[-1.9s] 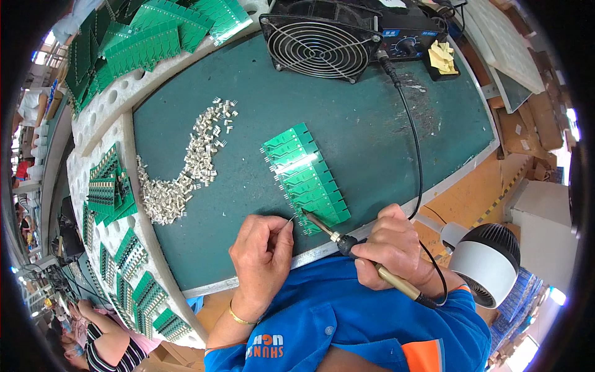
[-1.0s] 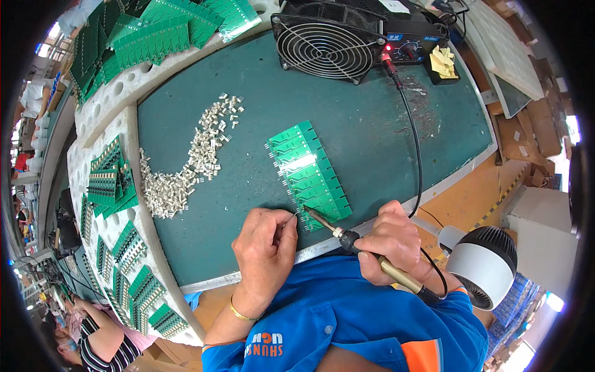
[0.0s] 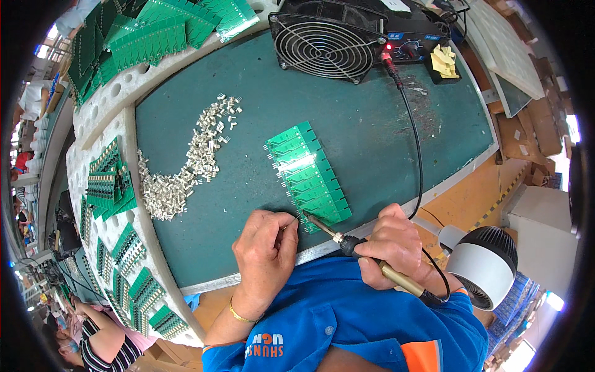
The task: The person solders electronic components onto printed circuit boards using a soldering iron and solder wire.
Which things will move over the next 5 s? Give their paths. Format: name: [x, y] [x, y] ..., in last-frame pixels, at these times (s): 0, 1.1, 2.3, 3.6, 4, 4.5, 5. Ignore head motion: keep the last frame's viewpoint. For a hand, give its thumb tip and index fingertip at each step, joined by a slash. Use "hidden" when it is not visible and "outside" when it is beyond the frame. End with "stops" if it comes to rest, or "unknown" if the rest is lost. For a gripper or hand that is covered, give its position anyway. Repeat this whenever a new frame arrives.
soldering iron with gold and black handle: [367, 257] [367, 256] [371, 261] [464, 164] [501, 107] [387, 252] [375, 252]
thin solder wire: [297, 218] [296, 217] [295, 219] [258, 232] [269, 229] [295, 229] [297, 227]
left hand: [291, 224]/[291, 222] [290, 222]/[288, 222] [290, 225]/[288, 225] [255, 237]/[254, 240] [264, 236]/[261, 235] [288, 236]/[287, 238] [292, 233]/[289, 235]
right hand: [359, 252]/[361, 249] [361, 252]/[360, 247] [363, 258]/[366, 256] [465, 177]/[469, 152] [512, 110]/[511, 91] [386, 251]/[384, 244] [369, 251]/[371, 244]

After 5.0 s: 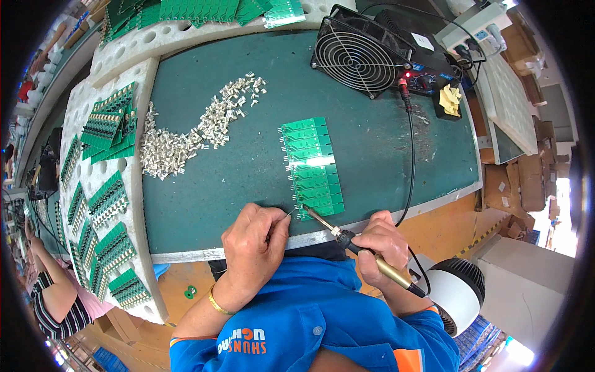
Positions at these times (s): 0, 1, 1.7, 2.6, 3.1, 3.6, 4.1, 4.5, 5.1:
soldering iron with gold and black handle: [361, 249] [357, 252] [357, 253] [355, 259] stops
right hand: [354, 248]/[358, 241] [351, 252]/[353, 244] [348, 254]/[352, 245] [345, 262]/[350, 252] [343, 266]/[349, 253] [352, 263]/[356, 255] stops

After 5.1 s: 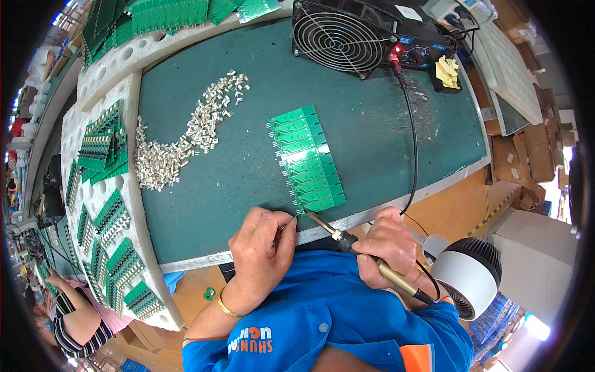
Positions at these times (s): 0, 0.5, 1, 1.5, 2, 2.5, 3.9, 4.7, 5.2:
soldering iron with gold and black handle: [363, 254] [363, 256] [363, 256] [363, 260] [364, 263] [362, 263] [358, 264] [339, 181] [351, 177]
green circuit board panel: [307, 158] [307, 158] [307, 158] [307, 158] [307, 158] [307, 158] [307, 158] [302, 161] [275, 175]
thin solder wire: [297, 217] [298, 217] [299, 218] [300, 218] [301, 218] [302, 217] [294, 218] [259, 204] [237, 193]
right hand: [356, 252]/[358, 246] [355, 253]/[356, 248] [355, 254]/[358, 248] [355, 258]/[357, 252] [357, 259]/[360, 254] [355, 261]/[359, 254] [353, 263]/[358, 256] [325, 199]/[325, 185] [321, 192]/[331, 185]

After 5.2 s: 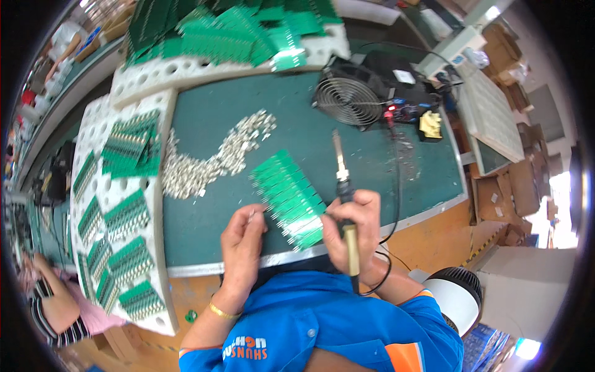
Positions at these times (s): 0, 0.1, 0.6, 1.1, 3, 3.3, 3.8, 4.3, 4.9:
soldering iron with gold and black handle: [347, 205] [338, 209] [343, 211] [349, 214] [323, 272] [322, 271] [317, 273] [316, 274] [323, 266]
green circuit board panel: [290, 200] [272, 200] [285, 191] [300, 192] [231, 186] stops
left hand: [258, 216]/[264, 210] [249, 216]/[255, 216] [226, 202]/[270, 184] [248, 187]/[306, 174] [174, 188]/[228, 151] [174, 188]/[223, 150] [177, 188]/[223, 151] stops
right hand: [322, 216]/[333, 209] [319, 219]/[328, 217] [319, 218]/[338, 214] [326, 223]/[343, 224] [327, 286]/[317, 268] [325, 284]/[314, 266] [320, 285]/[311, 268] [314, 286]/[310, 274] [330, 277]/[319, 257]

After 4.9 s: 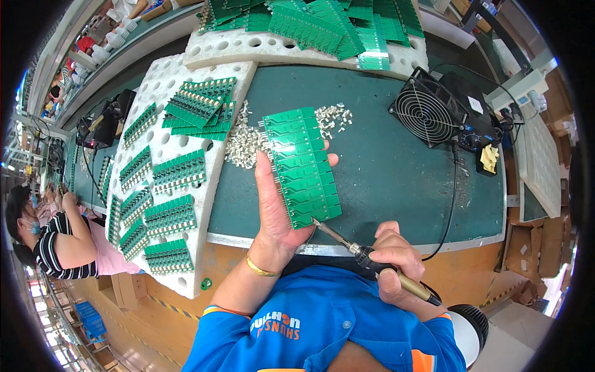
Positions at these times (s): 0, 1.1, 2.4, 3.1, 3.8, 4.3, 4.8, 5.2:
soldering iron with gold and black handle: [374, 265] [495, 196] [369, 253] [370, 251] [384, 241] [485, 178] [509, 168] [511, 163]
left hand: [249, 152]/[307, 134] [254, 154]/[301, 138] [261, 148]/[318, 139] unknown
right hand: [377, 277]/[372, 256] [493, 188]/[499, 179] [365, 259]/[364, 245] [364, 258]/[363, 244] [387, 243]/[382, 230] [492, 175]/[489, 163] [506, 153]/[511, 149] [510, 154]/[513, 147]

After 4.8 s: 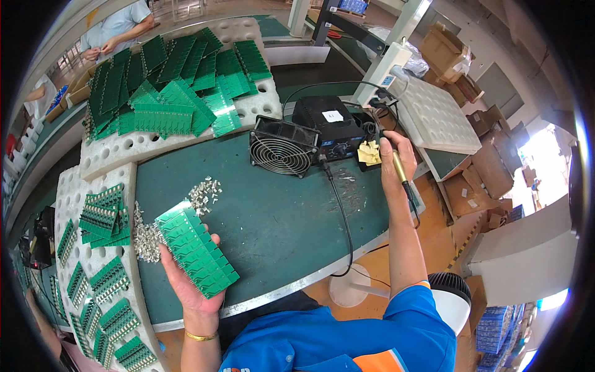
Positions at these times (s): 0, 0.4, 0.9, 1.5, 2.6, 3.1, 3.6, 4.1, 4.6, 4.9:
soldering iron with gold and black handle: [391, 151] [393, 143] [262, 298] [259, 303] [256, 312] [260, 311] [267, 304] [263, 299] [255, 302] [251, 301]
green circuit board panel: [196, 250] [191, 245] [179, 251] [177, 251] [173, 251] [176, 251] [179, 250] [183, 249] stops
left hand: [160, 244]/[186, 221] [152, 241]/[182, 214] [140, 253]/[175, 219] [138, 252]/[173, 222] [136, 255]/[168, 225] [139, 255]/[171, 226] [141, 253]/[176, 224] [146, 247]/[177, 221] [147, 250]/[179, 223] [148, 250]/[181, 226]
right hand: [382, 139]/[387, 133] [389, 137]/[390, 128] [269, 309]/[258, 294] [262, 313]/[252, 300] [260, 325]/[252, 310] [258, 322]/[250, 314] [269, 315]/[263, 302] [266, 307]/[258, 293] [257, 312]/[250, 296] [254, 312]/[247, 295]

